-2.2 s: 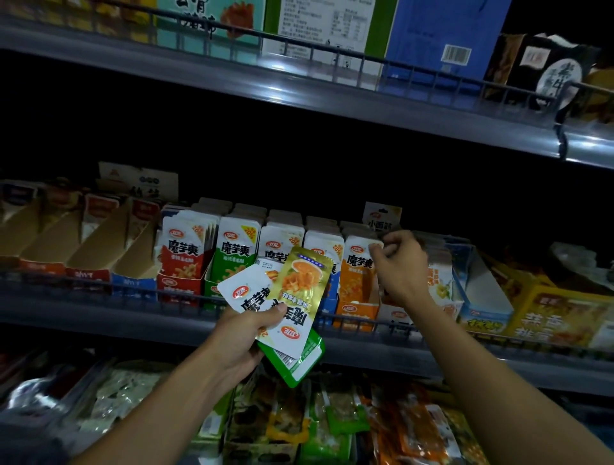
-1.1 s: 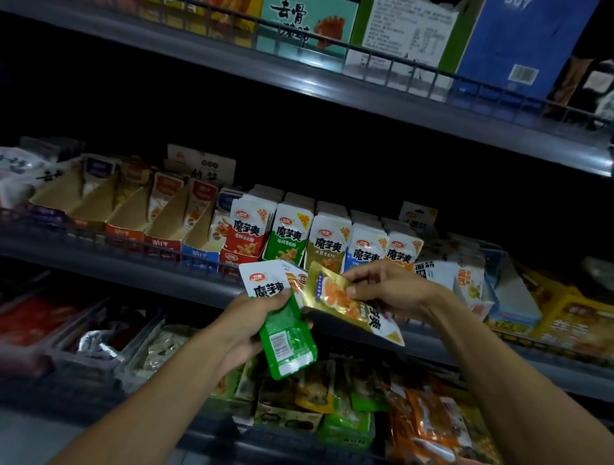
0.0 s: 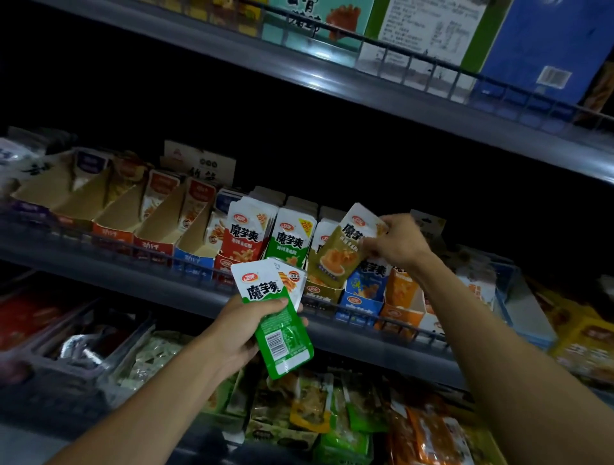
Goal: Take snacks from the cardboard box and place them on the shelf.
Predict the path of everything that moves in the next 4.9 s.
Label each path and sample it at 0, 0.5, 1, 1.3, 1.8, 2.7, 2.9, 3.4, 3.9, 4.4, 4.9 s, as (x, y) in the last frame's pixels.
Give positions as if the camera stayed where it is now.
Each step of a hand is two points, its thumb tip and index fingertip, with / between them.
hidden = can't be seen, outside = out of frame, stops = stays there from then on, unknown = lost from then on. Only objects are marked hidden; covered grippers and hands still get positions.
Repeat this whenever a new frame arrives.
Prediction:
gold konjac snack packet: (345, 245) (328, 245) stops
green konjac snack packet: (272, 318) (276, 321) (252, 324) (240, 333) (257, 304) (274, 284) (316, 248) (294, 243) (285, 246) (289, 235) (289, 235)
white and purple snack packet: (292, 282) (304, 284) (300, 287) (278, 310) (218, 342) (243, 291) (232, 295) (227, 296) (216, 289) (143, 251) (78, 177)
left hand: (289, 307)/(290, 292) (293, 314)/(287, 298) (265, 314)/(269, 298) (252, 318)/(256, 313) (237, 319)/(235, 308) (240, 285)/(247, 283) (234, 298)/(233, 285) (228, 298)/(217, 276) (219, 290)/(211, 277) (95, 250)/(112, 251) (26, 209)/(19, 219)
right hand: (360, 239)/(367, 236) (365, 231)/(367, 229) (315, 273)/(313, 275) (275, 289)/(275, 290) (299, 276)/(283, 274) (293, 285)/(296, 283) (332, 249)/(335, 251) (300, 236)/(307, 228) (282, 212)/(290, 209) (174, 256)/(173, 260) (96, 167)/(106, 171)

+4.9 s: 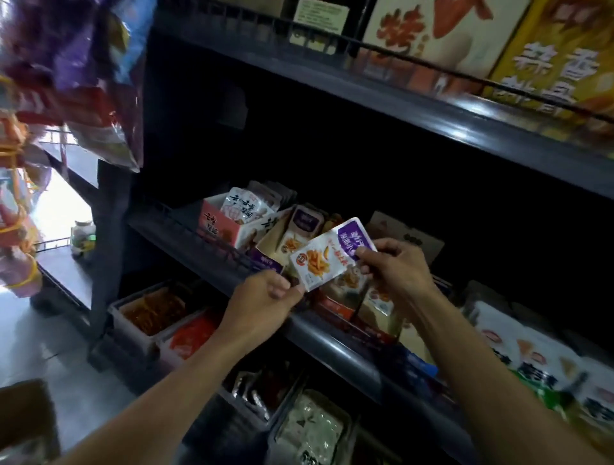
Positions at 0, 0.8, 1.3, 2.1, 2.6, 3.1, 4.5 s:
white and purple snack packet: (333, 254) (297, 234) stops
left hand: (301, 284)/(290, 290) (288, 264)/(277, 255) (285, 261)/(278, 248) outside outside outside outside
right hand: (357, 251)/(360, 253) (313, 216)/(317, 213) (307, 222)/(318, 215) (163, 342)/(178, 325) outside outside outside

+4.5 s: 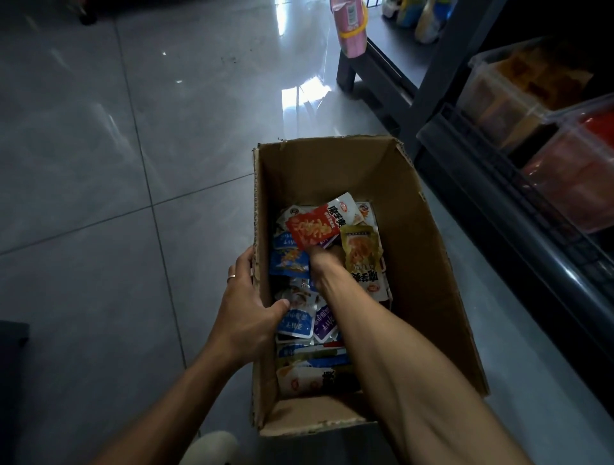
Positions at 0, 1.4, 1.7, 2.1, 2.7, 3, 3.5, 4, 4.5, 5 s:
red konjac snack packet: (323, 222) (609, 130) outside hidden hidden hidden hidden hidden hidden hidden
white and purple snack packet: hidden (542, 142) outside hidden hidden hidden hidden hidden hidden hidden
white and blue snack packet: hidden (457, 146) outside hidden hidden hidden hidden hidden hidden hidden
blue konjac snack packet: (290, 255) (588, 313) outside hidden hidden hidden hidden hidden hidden hidden
left hand: (290, 295)/(263, 242) (609, 187)/(568, 195) outside unknown
right hand: (306, 243)/(304, 253) (611, 239)/(594, 213) unknown

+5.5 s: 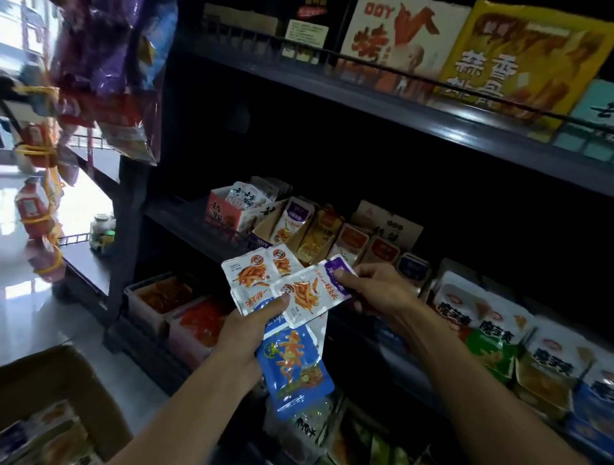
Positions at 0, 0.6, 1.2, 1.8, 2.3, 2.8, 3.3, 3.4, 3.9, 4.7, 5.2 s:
white and purple snack packet: (315, 290) (302, 206) (295, 228) (289, 219) stops
white and blue snack packet: (255, 288) (217, 228) (212, 224) (218, 225) (258, 257) (323, 261) (319, 271) (327, 263) (407, 253) (401, 281) (400, 283)
white and purple snack packet: (285, 263) (251, 230) (246, 227) (256, 229) (284, 286) (268, 274) (278, 249) (282, 244) (322, 258) (333, 264) (336, 270)
white and blue snack packet: (317, 331) (266, 259) (258, 254) (266, 258) (278, 278) (293, 301) (320, 293) (325, 291) (350, 284) (360, 289) (362, 295)
blue konjac snack packet: (291, 360) (246, 283) (237, 277) (239, 284) (243, 322) (259, 328) (290, 320) (299, 318) (322, 312) (331, 316) (333, 321)
left hand: (293, 303)/(289, 291) (246, 235)/(244, 238) (240, 233)/(240, 236) (246, 237)/(246, 239) (270, 285)/(272, 280) (272, 286)/(267, 281) (292, 272)/(290, 266) (301, 268)/(304, 262) (332, 272)/(327, 267) (342, 276)/(337, 271) (344, 283)/(339, 278)
right hand: (334, 272)/(336, 283) (309, 199)/(312, 200) (299, 214)/(308, 207) (289, 203)/(292, 208) (272, 257)/(286, 245) (328, 249)/(325, 249) (342, 280)/(345, 277) (357, 278)/(353, 278) (435, 251)/(441, 254) (420, 275)/(423, 267) (420, 275)/(419, 263)

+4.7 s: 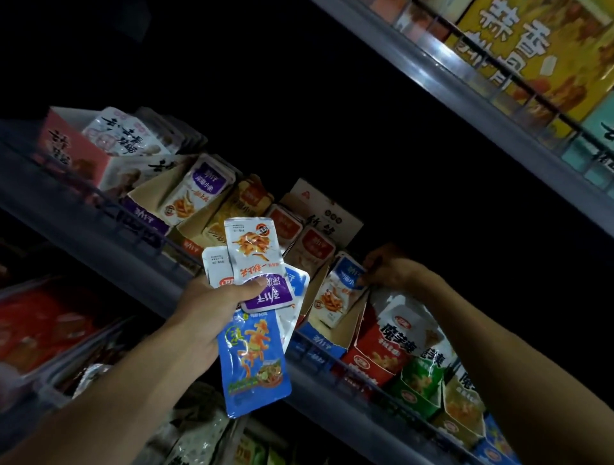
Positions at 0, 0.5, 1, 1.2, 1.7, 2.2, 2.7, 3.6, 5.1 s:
white and purple snack packet: (259, 264) (262, 273) (269, 281) (268, 292) (267, 320) (219, 260) (234, 174) (196, 190) (185, 196)
white and blue snack packet: (293, 302) (295, 311) (302, 327) (299, 350) (202, 337) (207, 318) (161, 244) (140, 233) (285, 317)
blue konjac snack packet: (248, 340) (250, 349) (246, 367) (235, 384) (156, 374) (156, 346) (120, 292) (104, 277) (193, 362)
left hand: (270, 284)/(262, 273) (273, 294)/(264, 283) (278, 309)/(271, 291) (273, 322)/(270, 303) (187, 302)/(184, 298) (165, 273)/(170, 255) (139, 235)/(134, 238) (119, 224)/(118, 225) (231, 289)/(236, 282)
right hand: (357, 281)/(362, 272) (356, 281)/(357, 267) (329, 244)/(332, 254) (272, 294)/(277, 292) (258, 280)/(250, 285) (254, 276)/(244, 279) (257, 174)/(261, 180) (210, 179)/(223, 173) (284, 308)/(273, 287)

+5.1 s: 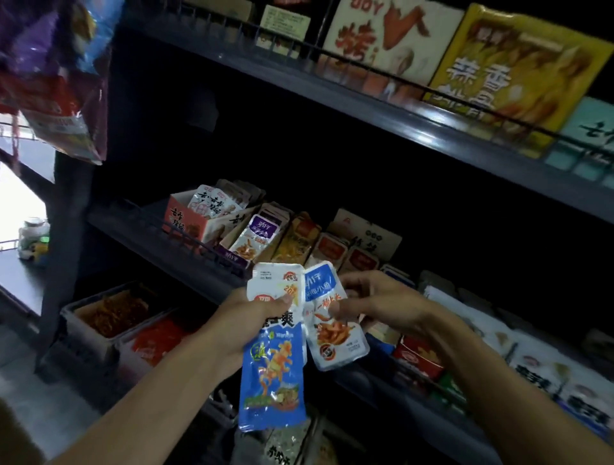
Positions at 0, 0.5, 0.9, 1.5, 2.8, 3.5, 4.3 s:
white and blue snack packet: (332, 316) (348, 305) (378, 270) (320, 283) (345, 308) (406, 287) (385, 298)
white and blue snack packet: hidden hidden (314, 295) (295, 285) (340, 311) (403, 288) (384, 297)
blue konjac snack packet: (274, 349) (309, 359) (301, 327) (291, 351) (305, 390) (329, 343) (346, 325)
left hand: (292, 299)/(296, 294) (321, 306)/(323, 301) (285, 283)/(303, 280) (275, 293)/(281, 279) (329, 309)/(329, 302) (323, 296)/(325, 278) (326, 289)/(330, 279)
right hand: (330, 309)/(322, 296) (356, 300)/(360, 270) (385, 281)/(379, 275) (312, 302)/(316, 289) (368, 283)/(365, 285) (413, 277)/(418, 261) (393, 293)/(394, 275)

